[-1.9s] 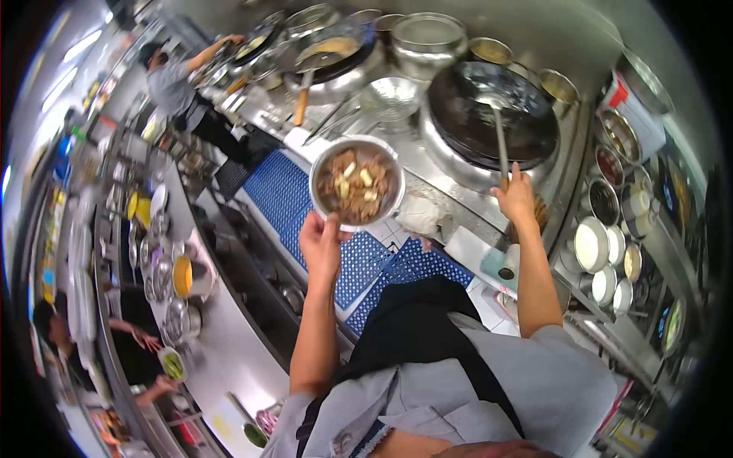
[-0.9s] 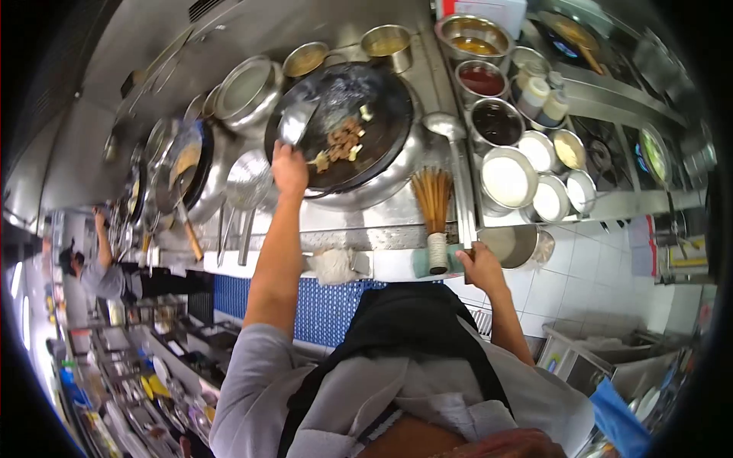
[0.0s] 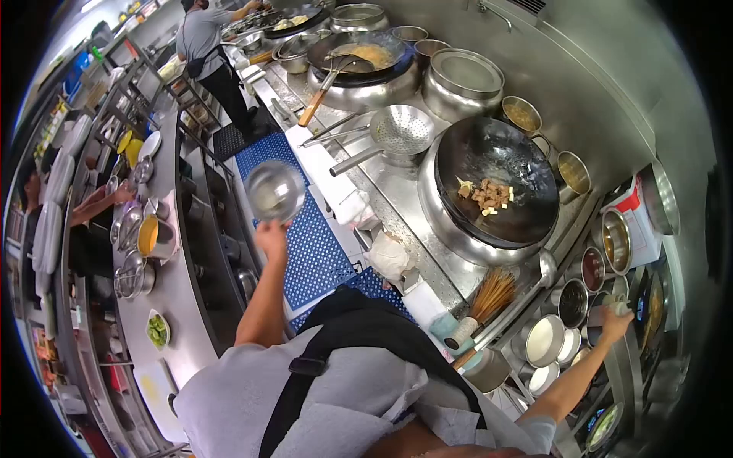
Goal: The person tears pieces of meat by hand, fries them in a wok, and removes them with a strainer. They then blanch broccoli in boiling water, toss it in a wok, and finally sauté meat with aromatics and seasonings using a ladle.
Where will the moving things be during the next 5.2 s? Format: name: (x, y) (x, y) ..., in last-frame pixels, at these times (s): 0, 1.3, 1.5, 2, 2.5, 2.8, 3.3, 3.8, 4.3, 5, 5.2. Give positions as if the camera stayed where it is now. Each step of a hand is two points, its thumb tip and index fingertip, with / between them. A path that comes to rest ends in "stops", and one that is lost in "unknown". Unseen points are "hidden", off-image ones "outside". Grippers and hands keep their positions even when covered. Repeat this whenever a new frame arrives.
small steel bowl: (275, 191) (209, 252) (195, 264) (171, 280) hidden hidden hidden hidden hidden hidden hidden
meat pieces with aromatics: (488, 195) (488, 195) (488, 195) (488, 195) (488, 195) (475, 205) (476, 194) (486, 191) (495, 182) stops
long steel ladle with wooden grip: (512, 310) (512, 310) (512, 310) (512, 310) (518, 305) (525, 302) (468, 425) (446, 401) (468, 384) (448, 424) (446, 418)
left hand: (275, 221)/(277, 226) (226, 265)/(226, 264) (210, 271)/(209, 270) (232, 235)/(237, 232) (457, 224)/(451, 220) (455, 235)/(452, 231) (451, 239)/(449, 234) (463, 239)/(461, 235) (426, 277)/(436, 270) (411, 293)/(420, 290) (409, 288)/(419, 286)
right hand: (612, 308)/(633, 309) (619, 299)/(624, 294) (611, 296)/(616, 290) (480, 350)/(486, 354) (478, 346)/(481, 353) (471, 332)/(466, 338) (432, 404)/(423, 408) (411, 397)/(409, 403) (447, 385)/(447, 387) (417, 449)/(417, 443) (406, 457)/(415, 447)

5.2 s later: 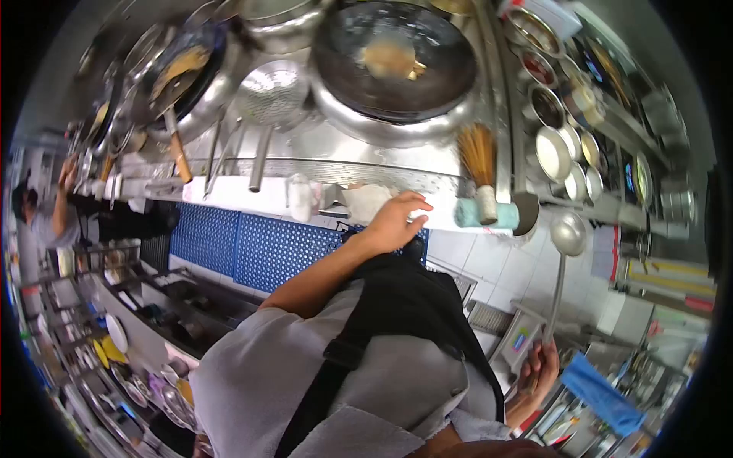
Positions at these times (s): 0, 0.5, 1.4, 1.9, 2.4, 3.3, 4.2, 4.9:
long steel ladle with wooden grip: (558, 293) (505, 137) (568, 161) (563, 164) (569, 171) (419, 97) (426, 106) (431, 91)
left hand: (424, 219)/(429, 209) (374, 204)/(376, 194) (408, 206)/(408, 198) (425, 205)/(426, 197) (423, 162)/(426, 149) (409, 123)/(402, 118) (455, 126)/(447, 130) (454, 122)/(454, 121)
right hand: (552, 343)/(548, 328) (529, 213)/(523, 191) (547, 212)/(558, 191) (546, 208)/(556, 190) (554, 201)/(555, 189) (433, 150)/(436, 126) (572, 191)/(573, 189) (632, 194)/(630, 192)

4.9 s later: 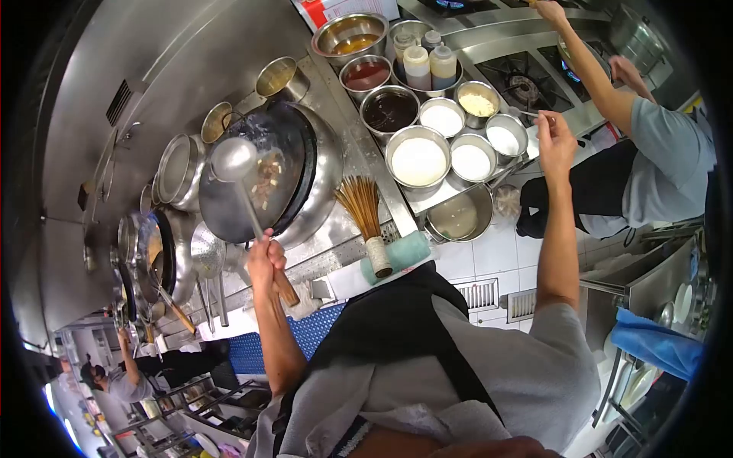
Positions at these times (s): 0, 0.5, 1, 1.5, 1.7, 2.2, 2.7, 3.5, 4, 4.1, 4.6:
long steel ladle with wooden grip: (252, 218) (346, 182) (411, 177) (404, 168) (410, 168) (404, 183) (371, 228) (322, 196) (322, 137) (321, 111) (336, 85)
small metal seasoning spoon: (527, 114) (456, 120) (490, 96) (483, 105) (489, 104) (486, 151) (495, 147) (488, 159) (485, 164) stops
squeeze bottle of brown sauce: (443, 66) (443, 66) (443, 66) (443, 66) (443, 66) (443, 66) (443, 66) (442, 64) (426, 22) (411, 11) (431, 18)
left hand: (266, 238)/(271, 233) (339, 234)/(350, 219) (399, 214)/(411, 207) (398, 212)/(405, 203) (408, 210)/(414, 201) (393, 226)/(405, 216) (358, 264)/(372, 255) (318, 253)/(331, 237) (323, 169)/(336, 158) (328, 135)/(335, 138) (348, 100)/(350, 110)
right hand: (538, 117)/(537, 116) (481, 112)/(477, 113) (516, 93)/(511, 93) (506, 102)/(502, 102) (518, 103)/(513, 102) (513, 148)/(510, 149) (522, 151)/(518, 150) (432, 75)/(457, 52) (417, 28)/(431, 2) (406, 24)/outside (418, 28)/(403, 9)

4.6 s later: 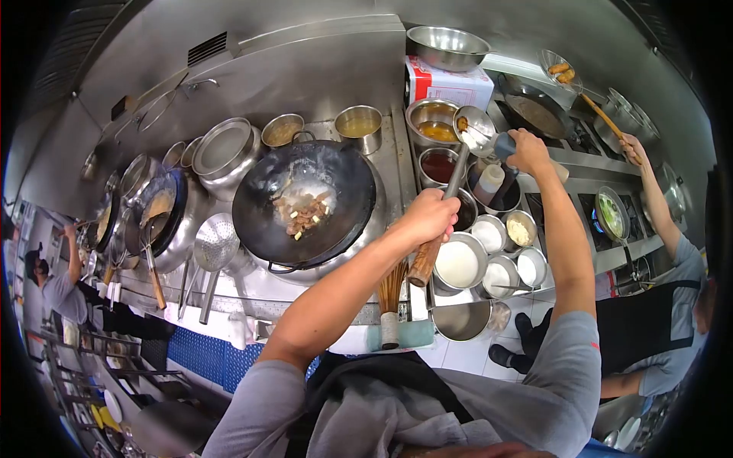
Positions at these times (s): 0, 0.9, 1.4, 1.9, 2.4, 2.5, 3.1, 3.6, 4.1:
long steel ladle with wooden grip: (454, 185) (453, 187) (449, 182) (469, 167) (473, 168) (473, 167) (439, 179) (414, 187) (400, 176)
squeeze bottle of brown sauce: (527, 155) (504, 192) stops
squeeze bottle of dark sauce: (510, 167) (510, 167) (512, 157) (524, 131) (525, 136) (525, 139) (502, 162) (511, 166) hidden
squeeze bottle of dark sauce: (488, 159) (488, 159) (488, 159) (488, 159) (488, 159) (488, 159) (488, 159) (499, 138) (459, 123)
left hand: (457, 203)/(454, 212) (454, 212)/(455, 211) (456, 200)/(453, 214) (478, 181)/(474, 190) (480, 182)/(478, 188) (478, 182)/(479, 186) (440, 202)/(444, 198) (413, 212)/(418, 207) (404, 194)/(405, 197)
right hand: (514, 159)/(510, 135) (525, 173)/(531, 168) (507, 164)/(514, 155) (514, 141)/(515, 118) (517, 144)/(517, 120) (515, 140)/(519, 118) (493, 168)/(487, 145) (498, 135)/(507, 120) (459, 137)/(457, 109)

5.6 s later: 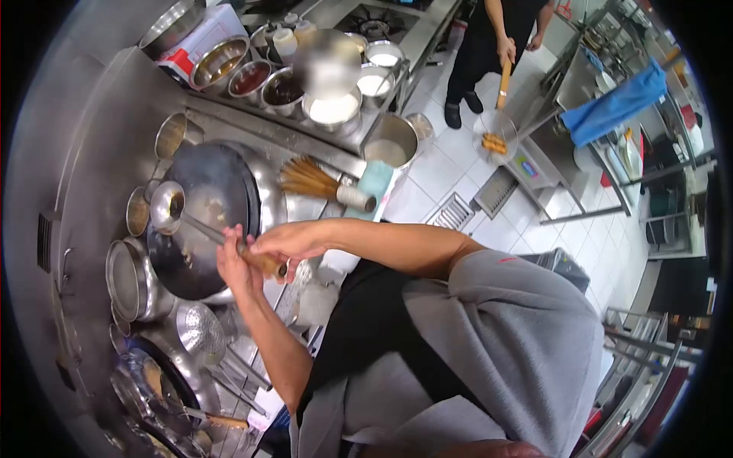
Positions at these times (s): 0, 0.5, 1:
long steel ladle with wooden grip: (211, 234) (225, 216) (218, 220)
left hand: (231, 234)/(230, 231) (256, 277)/(256, 267) (240, 262)/(244, 266)
right hand: (250, 246)/(261, 258) (281, 241)/(263, 219) (269, 239)/(253, 218)

